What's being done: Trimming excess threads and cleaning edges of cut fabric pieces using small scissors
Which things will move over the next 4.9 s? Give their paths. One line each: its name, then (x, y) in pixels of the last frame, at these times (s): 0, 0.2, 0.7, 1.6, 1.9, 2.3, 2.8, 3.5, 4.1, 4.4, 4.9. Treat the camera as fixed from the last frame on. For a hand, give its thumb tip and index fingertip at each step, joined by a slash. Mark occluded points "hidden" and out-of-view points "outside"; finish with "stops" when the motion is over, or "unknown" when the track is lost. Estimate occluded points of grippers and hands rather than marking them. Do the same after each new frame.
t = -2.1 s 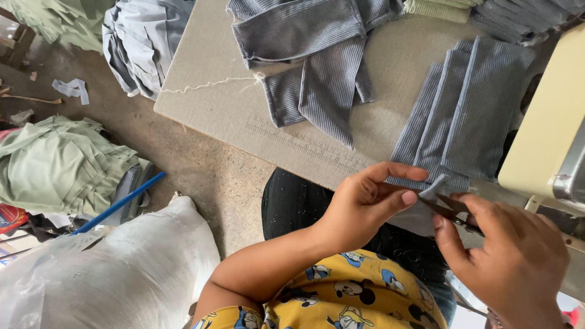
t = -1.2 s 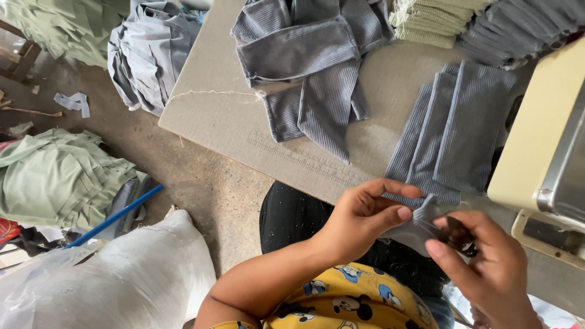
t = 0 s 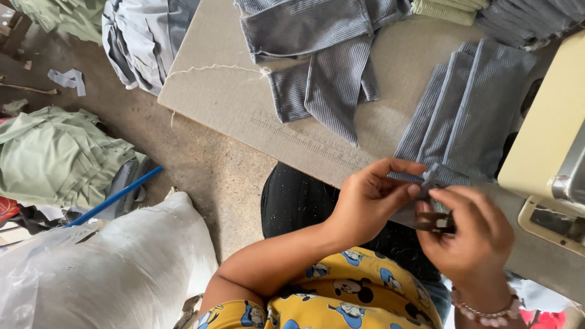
green-handled thread snips: (435, 221) (459, 218) (436, 218) (504, 206) (472, 222) (537, 218) hidden hidden (454, 212) (462, 222) (478, 235)
grey ribbed fabric piece: (416, 199) (423, 206) (421, 199) (427, 205) (424, 195) (417, 213) (398, 211) (463, 218) (410, 207) (410, 209) (419, 206)
left hand: (418, 190)/(423, 174) (422, 198)/(428, 181) (423, 193)/(428, 181) (435, 219)/(423, 199) (427, 209)/(417, 193) (427, 209)/(419, 198) (419, 210)/(412, 198) (381, 194)/(381, 186) (398, 197)/(404, 191) (401, 197)/(408, 192) (415, 203)/(418, 195)
right hand: (422, 202)/(435, 193) (444, 201)/(442, 208) (438, 196)/(440, 196) (482, 215)/(468, 217) (443, 207)/(450, 204) (505, 224)/(490, 230) unknown

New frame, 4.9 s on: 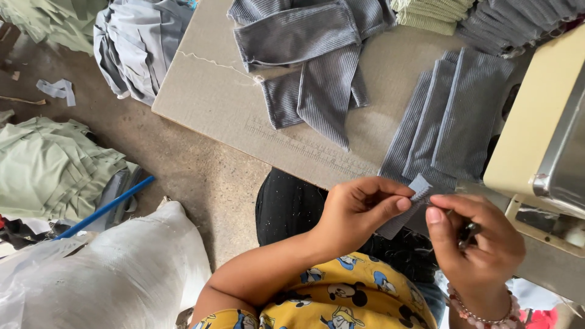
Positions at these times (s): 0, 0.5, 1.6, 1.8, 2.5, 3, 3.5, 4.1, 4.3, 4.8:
green-handled thread snips: (468, 233) (480, 218) (492, 248) (474, 224) (432, 166) (432, 166) (436, 162) (459, 195) (462, 194) (454, 139)
grey ribbed fabric piece: (411, 207) (418, 204) (437, 222) (438, 200) (386, 158) (386, 158) (386, 158) (389, 163) (388, 163) (403, 163)
left hand: (406, 203)/(409, 195) (409, 205)/(411, 195) (389, 197)/(393, 180) (380, 237)/(383, 188) (332, 234)/(318, 194) (349, 236)/(341, 196) (384, 250)/(384, 224) (377, 126)/(371, 117) (374, 124)/(371, 103) (411, 132)/(405, 116)
right hand: (434, 207)/(437, 200) (448, 214)/(445, 219) (453, 227)/(462, 218) (473, 181)/(496, 169) (457, 282)/(456, 236) (450, 307)/(459, 287) (443, 192)/(436, 164) (470, 202)/(470, 177) (446, 197)/(465, 171) (436, 129)/(433, 121)

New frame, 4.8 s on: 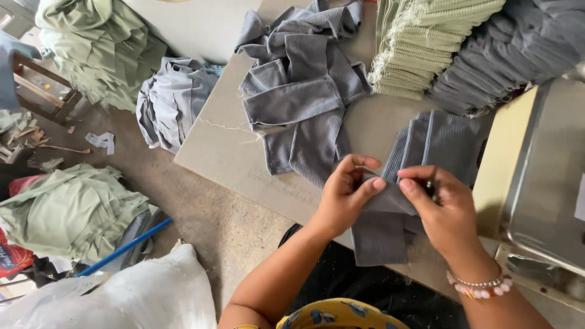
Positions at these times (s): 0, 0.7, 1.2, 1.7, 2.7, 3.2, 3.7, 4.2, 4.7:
green-handled thread snips: (429, 189) (451, 195) (458, 197) (472, 193) (406, 200) (403, 201) (408, 209) (406, 211) (399, 204)
grey ribbed fabric piece: (384, 210) (381, 209) (382, 213) (390, 211) (381, 219) (380, 218) (380, 217) (376, 219) (378, 222)
left hand: (382, 183)/(378, 170) (369, 184)/(370, 183) (370, 188)/(373, 188) (375, 196)/(373, 192) (370, 194)/(368, 189) (369, 195)/(368, 191) (367, 191)/(365, 189) (366, 189)/(364, 192) (367, 194)/(368, 194)
right hand: (404, 181)/(401, 174) (412, 188)/(423, 159) (415, 187)/(421, 166) (425, 180)/(434, 166) (396, 195)/(409, 192) (393, 197)/(408, 193) (385, 210)/(397, 195) (379, 210)/(392, 197) (382, 205)/(396, 199)

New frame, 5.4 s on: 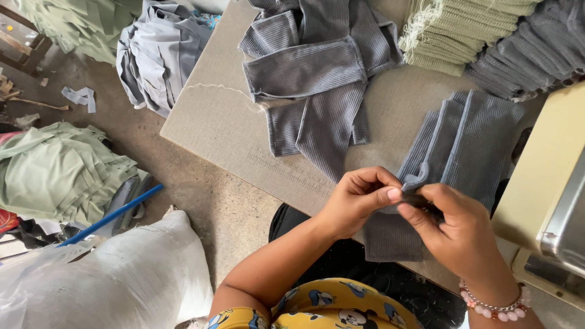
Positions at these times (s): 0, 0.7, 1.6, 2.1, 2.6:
green-handled thread snips: (425, 205) (456, 201) (566, 185) (511, 167) (440, 229)
grey ribbed fabric piece: (393, 219) (400, 212) (483, 143) (436, 141) (410, 176)
left hand: (398, 192)/(397, 192) (394, 182)/(394, 184) (411, 192)/(395, 152) (397, 202)/(390, 200) (397, 211)/(394, 203)
right hand: (403, 211)/(411, 198) (416, 201)/(462, 142) (529, 135)/(569, 111) (454, 159)/(517, 105) (426, 229)/(446, 222)

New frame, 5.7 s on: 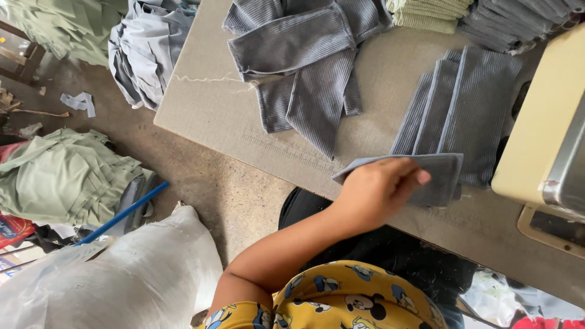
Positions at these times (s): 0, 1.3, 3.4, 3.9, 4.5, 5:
green-handled thread snips: hidden (360, 192) hidden hidden (476, 230) (454, 234)
grey ribbed fabric piece: (420, 178) (395, 169) (398, 189) (379, 175) (398, 203) (399, 220)
left hand: (425, 176)/(407, 184) (262, 212)/(314, 231) (383, 174)/(383, 164) (377, 167)/(374, 157) (380, 232)/(384, 209) (391, 210)/(402, 203)
right hand: (544, 278)/(535, 247) (364, 204)/(376, 194) unknown

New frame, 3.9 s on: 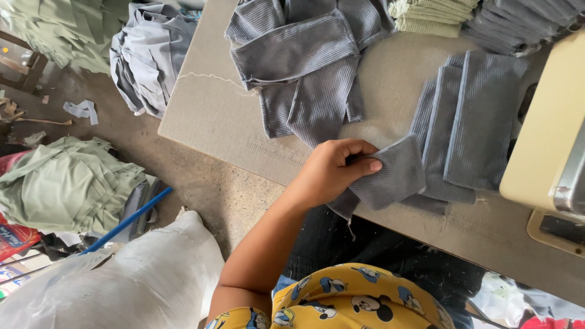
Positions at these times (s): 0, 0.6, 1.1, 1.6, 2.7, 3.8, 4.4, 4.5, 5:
green-handled thread snips: hidden (485, 230) (463, 234) (449, 226) (452, 236) hidden (497, 246) (502, 240) (464, 251)
grey ribbed fabric piece: (384, 175) (405, 203) (406, 220) (400, 220) (407, 218) (395, 203) (404, 216) (404, 217) (410, 231)
left hand: (382, 167)/(379, 157) (387, 233)/(391, 210) (397, 211)/(408, 203) (387, 201)/(409, 202) (412, 228)/(415, 213) (395, 189)/(388, 183) (406, 211)/(404, 202) (409, 212)/(407, 202) (422, 225)/(416, 218)

